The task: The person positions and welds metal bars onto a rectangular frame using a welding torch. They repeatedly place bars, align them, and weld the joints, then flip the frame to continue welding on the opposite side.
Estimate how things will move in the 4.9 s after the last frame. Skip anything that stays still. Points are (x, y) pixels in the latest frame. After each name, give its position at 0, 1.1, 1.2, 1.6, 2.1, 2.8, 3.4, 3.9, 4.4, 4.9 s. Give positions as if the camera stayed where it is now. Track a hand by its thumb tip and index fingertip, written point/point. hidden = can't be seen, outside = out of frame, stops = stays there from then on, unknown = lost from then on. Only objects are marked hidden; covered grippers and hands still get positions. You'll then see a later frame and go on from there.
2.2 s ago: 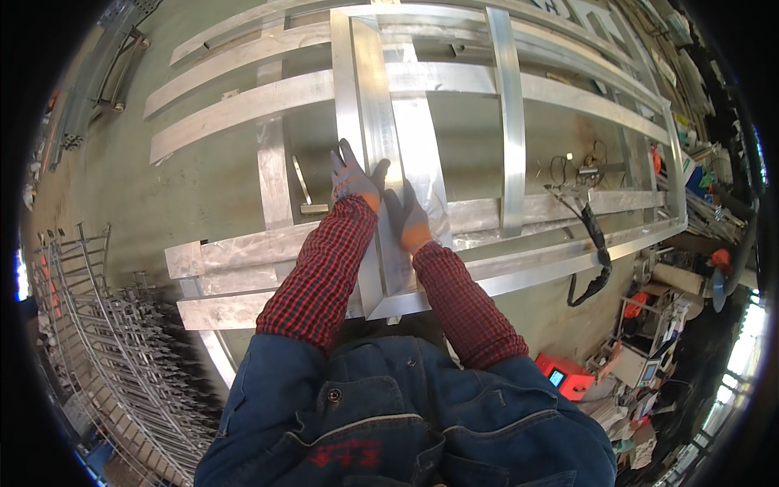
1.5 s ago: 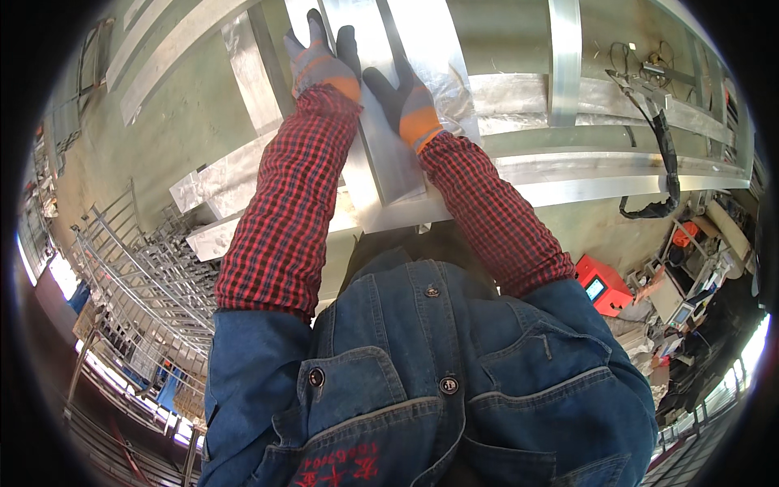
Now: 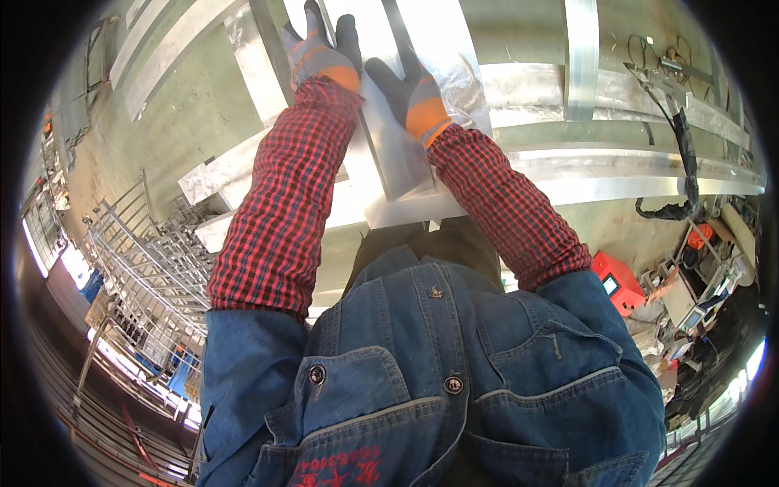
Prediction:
aluminum slat: (363, 24) outside outside outside (383, 98) (396, 123) stops
handheld welding gun with black cable: (666, 93) (666, 93) (666, 93) (666, 93) (683, 94) (537, 139) (478, 150) (473, 154) stops
left hand: (354, 25)/(311, 10) (386, 21)/outside (386, 19)/outside (386, 11)/outside (390, 13)/outside (388, 11)/outside (353, 18)/outside (363, 17)/outside unknown
right hand: (369, 69)/(397, 46) (413, 75)/(426, 51) (445, 78)/(452, 54) (672, 133)/(687, 128) (675, 111)/(676, 115) (567, 164)/(547, 147) (511, 164)/(499, 156) (507, 172)/(486, 157) (505, 172)/(486, 159) (509, 167)/(489, 156)

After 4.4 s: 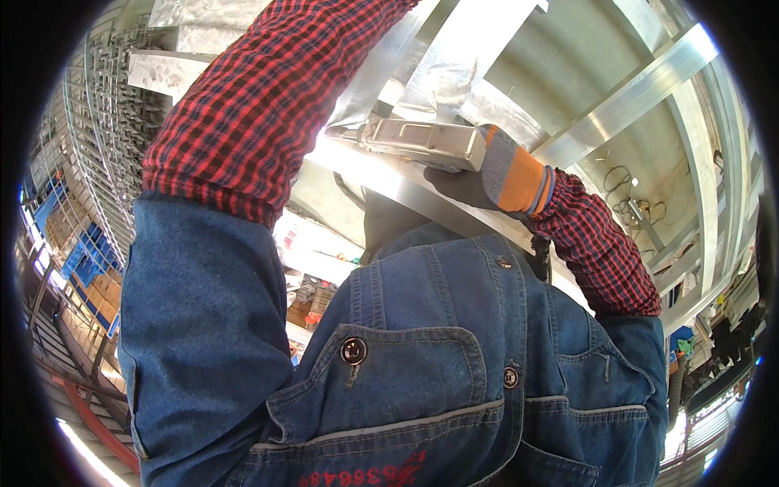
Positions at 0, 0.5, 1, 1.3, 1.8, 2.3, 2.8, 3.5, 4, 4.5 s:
handheld welding gun with black cable: (417, 141) (419, 141) (428, 140) (433, 139) (441, 141) (452, 141) (436, 137) (429, 140) (429, 141) (437, 142)
right hand: (433, 175)/(425, 152) (439, 173)/(429, 152) (443, 173)/(435, 153) (447, 175)/(439, 154) (453, 174)/(447, 153) (459, 176)/(449, 153) (449, 178)/(430, 154) (445, 176)/(437, 154) (449, 176)/(436, 151) (456, 176)/(446, 155)

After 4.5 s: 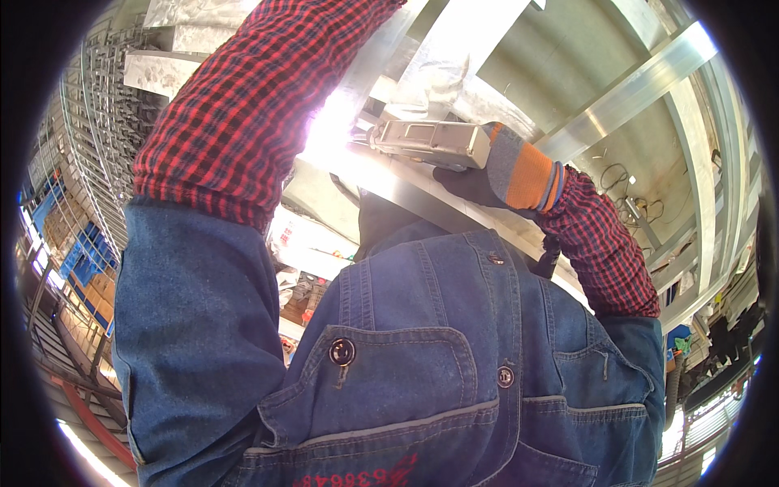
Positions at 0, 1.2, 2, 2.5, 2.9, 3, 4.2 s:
aluminum slat: hidden (368, 63) outside stops
aluminum slat: (651, 78) (651, 78) (651, 78) (635, 78) (626, 37) (611, 20) outside
handheld welding gun with black cable: (426, 140) (460, 136) (588, 302) (553, 297) (561, 270) (563, 266) (513, 231)
right hand: (448, 173)/(438, 153) (473, 177)/(466, 149) (561, 296)/(566, 291) (526, 292)/(532, 291) (519, 276)/(531, 274) (529, 272)/(536, 272) (479, 243)/(509, 233)

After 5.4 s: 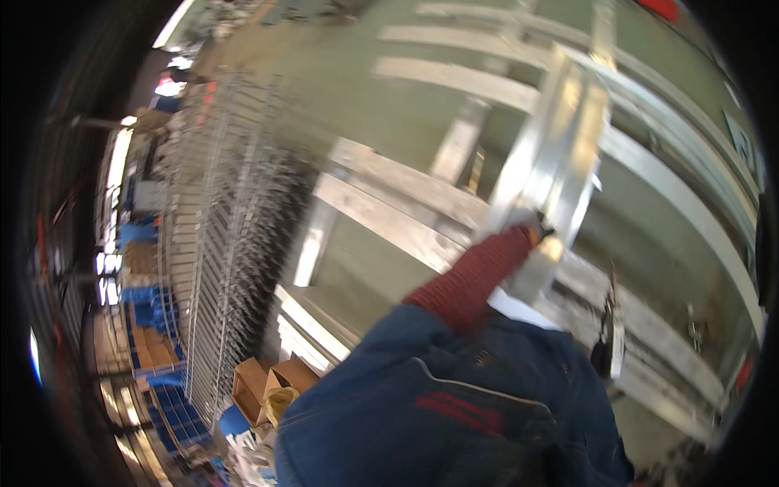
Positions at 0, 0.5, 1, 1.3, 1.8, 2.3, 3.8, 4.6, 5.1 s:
aluminum slat: (577, 174) (571, 194) (565, 196) (564, 198) (563, 200) (562, 196) (552, 203) stops
handheld welding gun with black cable: (613, 331) (607, 337) (606, 338) (608, 338) (605, 336) (651, 323) (566, 296) stops
left hand: (553, 233)/(540, 216) (550, 241)/(531, 235) (545, 240)/(526, 227) (544, 241)/(525, 233) (543, 241)/(521, 232) (542, 238)/(518, 228) stops
right hand: (601, 339)/(613, 329) (586, 353)/(593, 344) (587, 352)/(594, 341) (579, 366)/(591, 344) (583, 357)/(590, 342) (638, 348)/(644, 336) (579, 311)/(583, 308) (572, 316)/(573, 310) (571, 315)/(571, 308)

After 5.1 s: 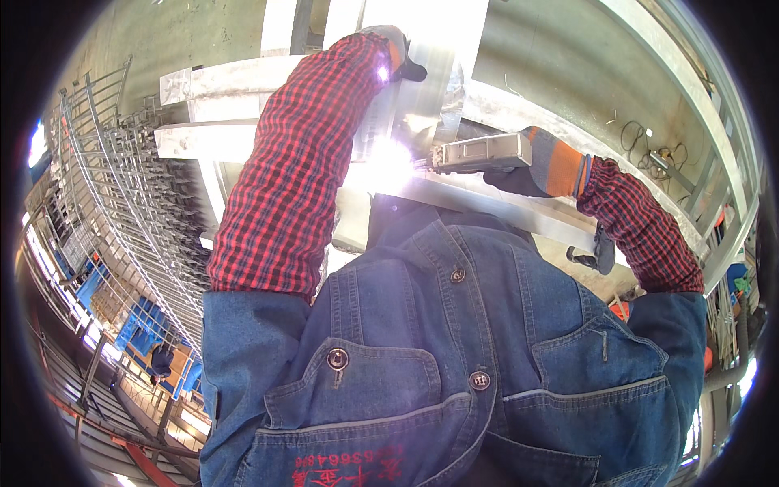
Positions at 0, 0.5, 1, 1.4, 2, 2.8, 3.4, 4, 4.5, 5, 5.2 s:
handheld welding gun with black cable: (477, 153) (479, 151) (484, 151) (487, 150) (490, 149) (517, 146) (627, 150) (630, 146) (617, 168) stops
left hand: (423, 74)/(393, 64) (422, 75)/(389, 61) (424, 77)/(389, 61) (423, 75)/(388, 60) (420, 76)/(387, 68) (418, 73)/(386, 61) (381, 263)/(383, 269) (377, 288)/(377, 292) (344, 286)/(348, 289) (328, 278)/(338, 275) (320, 269)/(328, 265)
right hand: (494, 179)/(492, 168) (496, 169)/(498, 165) (503, 171)/(501, 164) (509, 168)/(506, 162) (516, 168)/(507, 163) (540, 167)/(545, 153) (617, 159)/(615, 159) (623, 155)/(631, 158) (558, 222)/(583, 215) (323, 265)/(329, 239) (310, 263)/(318, 236)

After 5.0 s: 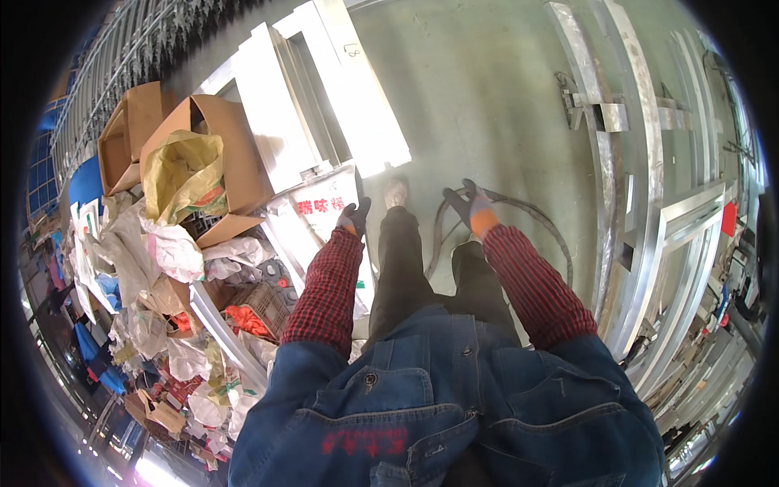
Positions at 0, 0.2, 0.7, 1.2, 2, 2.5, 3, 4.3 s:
bundle of aluminum slats with a marked number: (355, 88) (355, 88) (353, 77) (353, 82) (353, 59) (604, 81) (702, 173) (699, 166)
left hand: (365, 198)/(355, 205) (364, 179)/(358, 184) (361, 146)/(356, 152) (365, 151)/(370, 148) (356, 161)/(354, 149) (529, 167)/(518, 149) (666, 178)/(646, 151) (660, 189)/(670, 150)
right hand: (446, 193)/(466, 182) (403, 165)/(432, 159) (380, 140)/(404, 140) (374, 149)/(400, 140) (372, 143)/(385, 129) (580, 198)/(574, 172) (685, 222)/(666, 200) (642, 185)/(640, 184)

